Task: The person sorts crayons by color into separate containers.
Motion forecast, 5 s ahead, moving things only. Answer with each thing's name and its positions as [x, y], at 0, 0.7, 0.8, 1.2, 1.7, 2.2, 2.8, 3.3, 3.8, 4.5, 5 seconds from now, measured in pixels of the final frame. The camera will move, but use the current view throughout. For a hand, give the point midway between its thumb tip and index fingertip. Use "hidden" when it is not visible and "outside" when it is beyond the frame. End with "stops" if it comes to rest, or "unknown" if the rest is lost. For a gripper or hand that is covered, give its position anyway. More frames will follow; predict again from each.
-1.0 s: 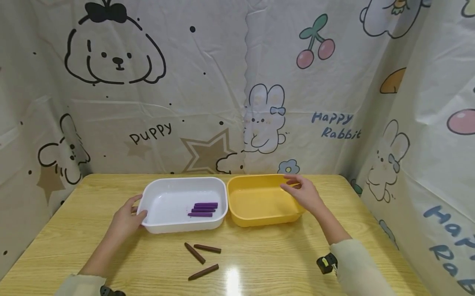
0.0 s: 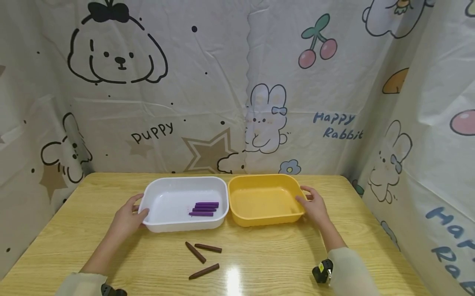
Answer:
brown crayon: [204, 271] [204, 271] [204, 271] [204, 271] [204, 271] [207, 270] [215, 258] [226, 221] [236, 204] [249, 198] [255, 203]
left hand: [148, 201] [145, 197] [146, 199] [170, 218] [207, 265] [210, 271] [217, 257] [227, 221] [236, 206] [249, 199] [253, 203]

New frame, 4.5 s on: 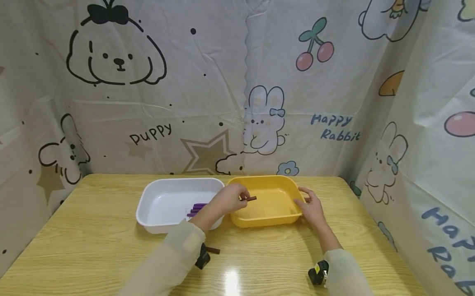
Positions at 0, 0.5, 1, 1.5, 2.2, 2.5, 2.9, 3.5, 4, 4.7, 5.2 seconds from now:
brown crayon: [247, 199] [253, 203] [254, 208] [255, 210] [249, 212] stops
left hand: [247, 200] [252, 204] [250, 209] [249, 210] [254, 205] [251, 202] [242, 208] [219, 225] [197, 249] [192, 250] [195, 252]

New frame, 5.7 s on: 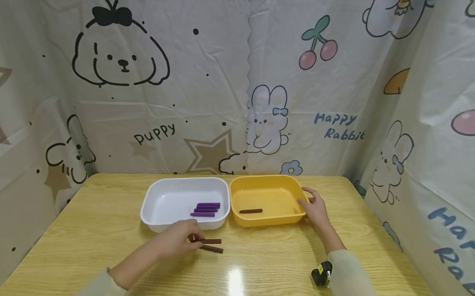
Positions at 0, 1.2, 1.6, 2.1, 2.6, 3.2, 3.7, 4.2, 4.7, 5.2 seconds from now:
brown crayon: [207, 241] [235, 208] [241, 203] [247, 199] [252, 200] [253, 205] [252, 207] stops
left hand: [204, 241] [230, 210] [236, 205] [242, 201] [248, 201] [247, 205] [246, 205] [250, 203] [243, 211] [228, 234]

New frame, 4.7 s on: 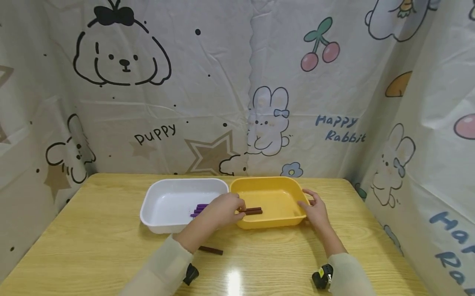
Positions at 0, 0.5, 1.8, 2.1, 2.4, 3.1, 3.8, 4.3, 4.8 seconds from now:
brown crayon: [210, 250] [210, 250] [210, 251] [210, 252] [213, 246] [223, 234] [239, 209] [245, 198] [249, 198]
left hand: [244, 212] [228, 236] [208, 249] [208, 249] [210, 246] [221, 233] [236, 210] [242, 199] [245, 199]

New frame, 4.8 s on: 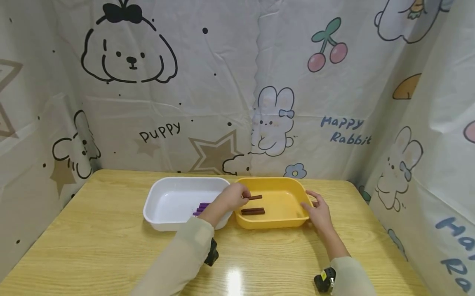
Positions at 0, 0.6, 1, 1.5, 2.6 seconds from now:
left hand: [248, 198] [252, 202] [248, 203] [249, 204] [235, 192]

